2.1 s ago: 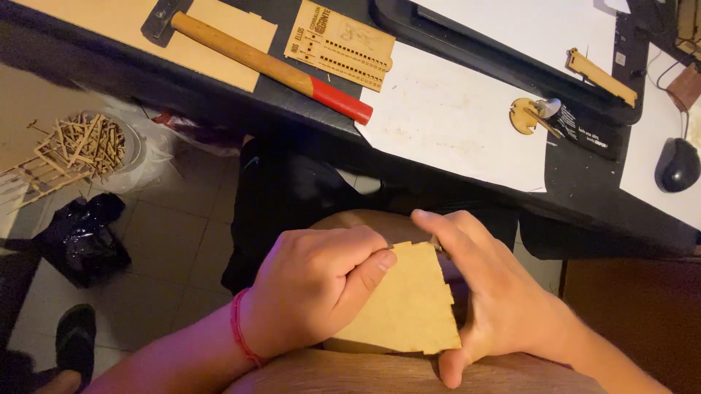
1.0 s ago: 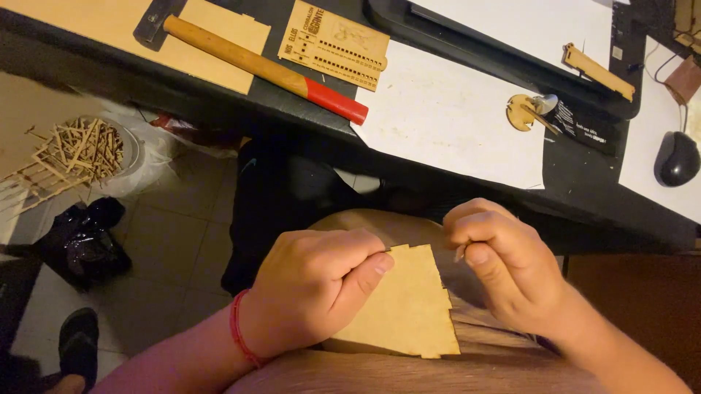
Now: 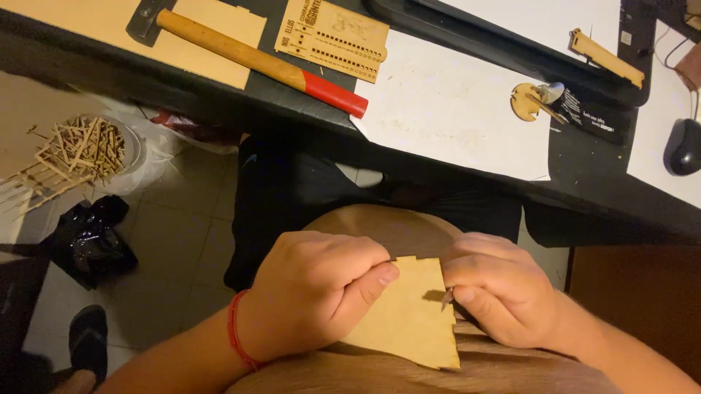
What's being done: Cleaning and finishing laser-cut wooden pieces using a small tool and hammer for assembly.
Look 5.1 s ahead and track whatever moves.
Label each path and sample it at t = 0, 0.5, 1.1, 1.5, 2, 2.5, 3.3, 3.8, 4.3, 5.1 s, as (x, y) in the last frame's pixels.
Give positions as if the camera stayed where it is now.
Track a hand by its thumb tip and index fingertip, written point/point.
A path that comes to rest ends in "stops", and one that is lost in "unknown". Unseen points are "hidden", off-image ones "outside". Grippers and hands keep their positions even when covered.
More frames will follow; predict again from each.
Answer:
plain wooden panel with edge tabs: (399, 312) (396, 312) (400, 308) (399, 306) (406, 316) (403, 320) (405, 317) (408, 314) (409, 309) (396, 294)
yellow utility knife: (449, 297) (456, 287) (608, 215) (599, 227) (541, 254) (490, 278) (540, 212) (471, 210) (469, 245) (466, 309)
left hand: (392, 265)/(372, 276) (391, 269)/(364, 279) (396, 268)/(362, 282) (397, 269)/(365, 282) (406, 280)/(358, 291) (404, 282)/(356, 295) (403, 277)/(356, 290) (405, 278)/(359, 289) (406, 278)/(360, 287) (382, 253)/(352, 274)
right hand: (462, 292)/(439, 285) (470, 282)/(455, 271) (486, 292)/(486, 271) (479, 293)/(469, 281) (486, 238)/(469, 237) (503, 257)/(477, 265) (513, 270)/(485, 258) (486, 211)/(480, 209) (483, 292)/(475, 260) (488, 306)/(467, 292)

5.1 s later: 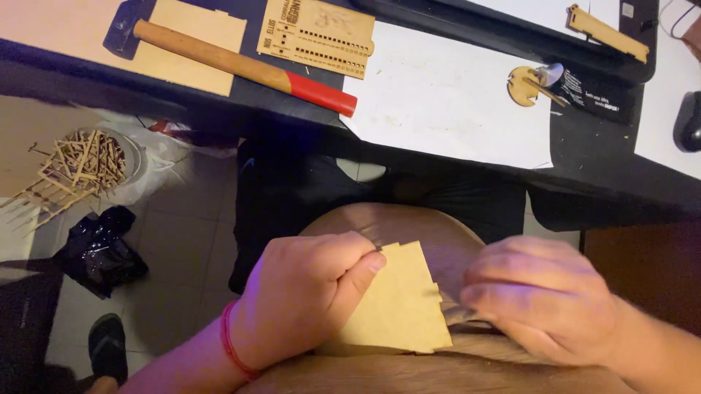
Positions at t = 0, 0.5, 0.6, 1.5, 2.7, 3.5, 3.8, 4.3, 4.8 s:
plain wooden panel with edge tabs: (391, 301) (387, 300) (385, 301) (385, 299) (423, 166) (408, 254) stops
yellow utility knife: (462, 315) (445, 302) (444, 306) (451, 222) (505, 236) (507, 186) hidden hidden hidden
left hand: (375, 259)/(346, 283) (362, 257)/(340, 287) (361, 259)/(341, 285) (363, 258)/(334, 286) (386, 266)/(376, 169) (368, 170)/(373, 187) (367, 179)/(369, 193) (364, 182)/(359, 201) (374, 194)/(367, 202)
right hand: (484, 312)/(463, 297) (452, 300)/(449, 285) (459, 306)/(447, 289) (466, 224)/(460, 219) (512, 138)/(527, 185) (507, 201)/(490, 192) (469, 210)/(460, 190) (476, 242)/(469, 225) (490, 255)/(464, 244)

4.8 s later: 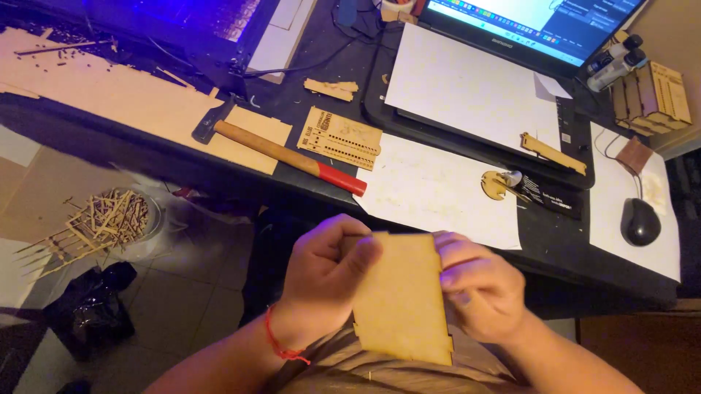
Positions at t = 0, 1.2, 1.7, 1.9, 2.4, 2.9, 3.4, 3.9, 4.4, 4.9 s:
plain wooden panel with edge tabs: (401, 297) (397, 305) (452, 302) (452, 302) (452, 302) (452, 302) (452, 302) (452, 302) (395, 257) (454, 239)
yellow utility knife: hidden (499, 281) (485, 289) (479, 287) (474, 283) (462, 286) (438, 294) (449, 281) (456, 266) (497, 271)
left hand: (378, 245)/(372, 254) (405, 282)/(401, 263) (464, 264)/(457, 260) (466, 265)/(469, 274) (438, 236)/(422, 243) (431, 238)/(420, 260) (429, 244)/(423, 245) (377, 207)/(386, 217) (370, 182)/(372, 208) (310, 240)/(301, 259)
right hand: (458, 293)/(441, 285) (513, 231)/(443, 257) (472, 246)/(427, 244) (469, 247)/(417, 251) (454, 233)/(412, 242) (443, 233)/(399, 257) (425, 230)/(387, 245) (440, 226)/(390, 237) (412, 265)/(422, 280) (479, 242)/(471, 223)

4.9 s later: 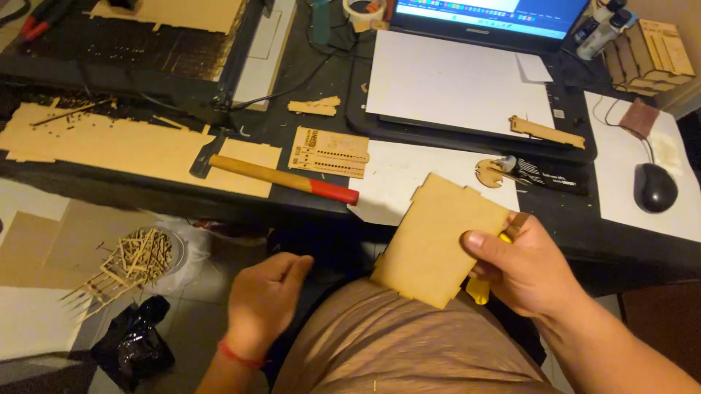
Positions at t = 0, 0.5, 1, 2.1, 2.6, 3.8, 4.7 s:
plain wooden panel with edge tabs: (440, 241) (448, 239) (460, 320) (454, 183) (433, 184) stops
yellow utility knife: (490, 266) (491, 268) (500, 241) hidden hidden hidden hidden
narrow notched wooden strip: (318, 103) (318, 103) (318, 103) (318, 103) (318, 103) (355, 89) (397, 104)
left hand: (308, 259)/(304, 278) (381, 256)/(377, 269) (398, 273)/(382, 328) (418, 201)/(410, 220) (298, 135)/(287, 122) (343, 91)/(366, 97) (385, 102)/(387, 112)
right hand: (467, 239)/(459, 220) (474, 243)/(458, 216) (486, 304)/(461, 286) (490, 218)/(484, 243) (503, 245)/(500, 234) (496, 232)/(493, 221) (491, 239)/(482, 222)

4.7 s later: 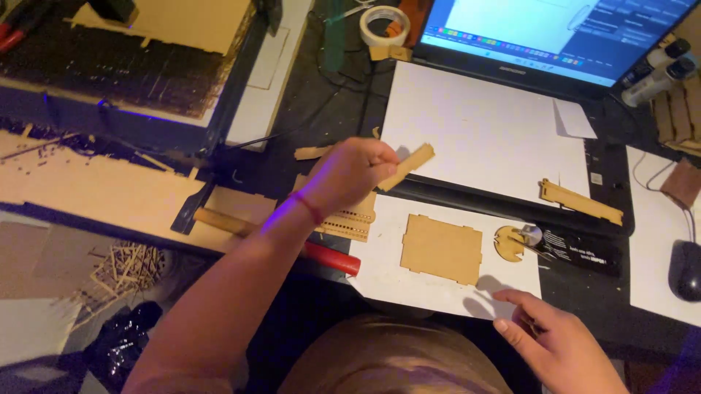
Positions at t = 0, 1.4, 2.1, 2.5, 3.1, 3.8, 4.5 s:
yellow utility knife: hidden (484, 217) (481, 162) (497, 207) (510, 263) (489, 263) (497, 292)
engraved wooden panel with rows of holes: (346, 213) (346, 213) (346, 213) (346, 213) (332, 214) (418, 210) (438, 225)
narrow notched wooden strip: (406, 167) (424, 206) (423, 168) stops
narrow notched wooden strip: (313, 152) (313, 152) (361, 153) (416, 158) stops
left hand: (393, 167)/(394, 177) (314, 182)/(318, 174) (354, 159)/(357, 151) (409, 161)/(409, 147) (301, 224)/(332, 184) (381, 249)/(389, 158) (363, 245)/(355, 235)
right hand: (500, 326)/(492, 299) (457, 212)/(450, 215) (463, 165)/(462, 153) (470, 201)/(467, 190) (482, 259)/(480, 239) (462, 220)/(478, 229) (477, 256)/(480, 256)

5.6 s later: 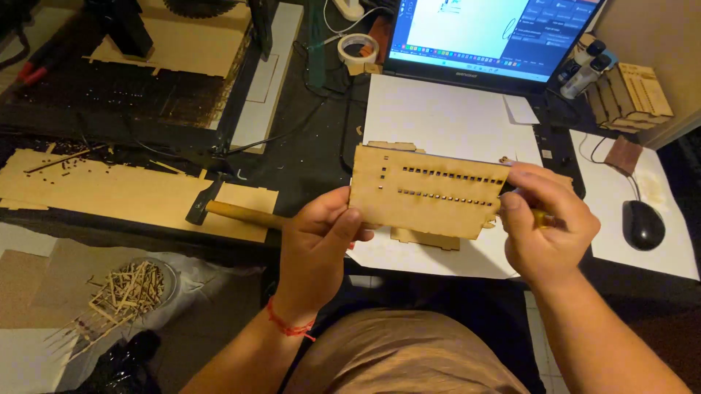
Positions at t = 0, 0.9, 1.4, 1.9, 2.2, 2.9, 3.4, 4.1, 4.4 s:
yellow utility knife: (542, 219) hidden hidden hidden (382, 351) outside (408, 363) (419, 321) (423, 305)
engraved wooden panel with rows of holes: (427, 192) (375, 371) (367, 392) (365, 393) outside outside (362, 393) (342, 348) (362, 367)
left hand: (354, 213)/(361, 186) (347, 305)/(349, 317) (335, 328)/(341, 339) (329, 333)/(334, 341) (331, 337)/(334, 348) (336, 338)/(337, 349) (333, 333)/(334, 344) (305, 299)/(312, 302) (341, 320)/(346, 316)
right hand: (511, 192)/(514, 176) (438, 325)/(421, 318) (414, 372)/(389, 363) outside/(393, 386) (389, 361)/(380, 351) outside/(397, 378) (423, 392)/(397, 367) outside/(436, 386) (387, 350)/(391, 261)

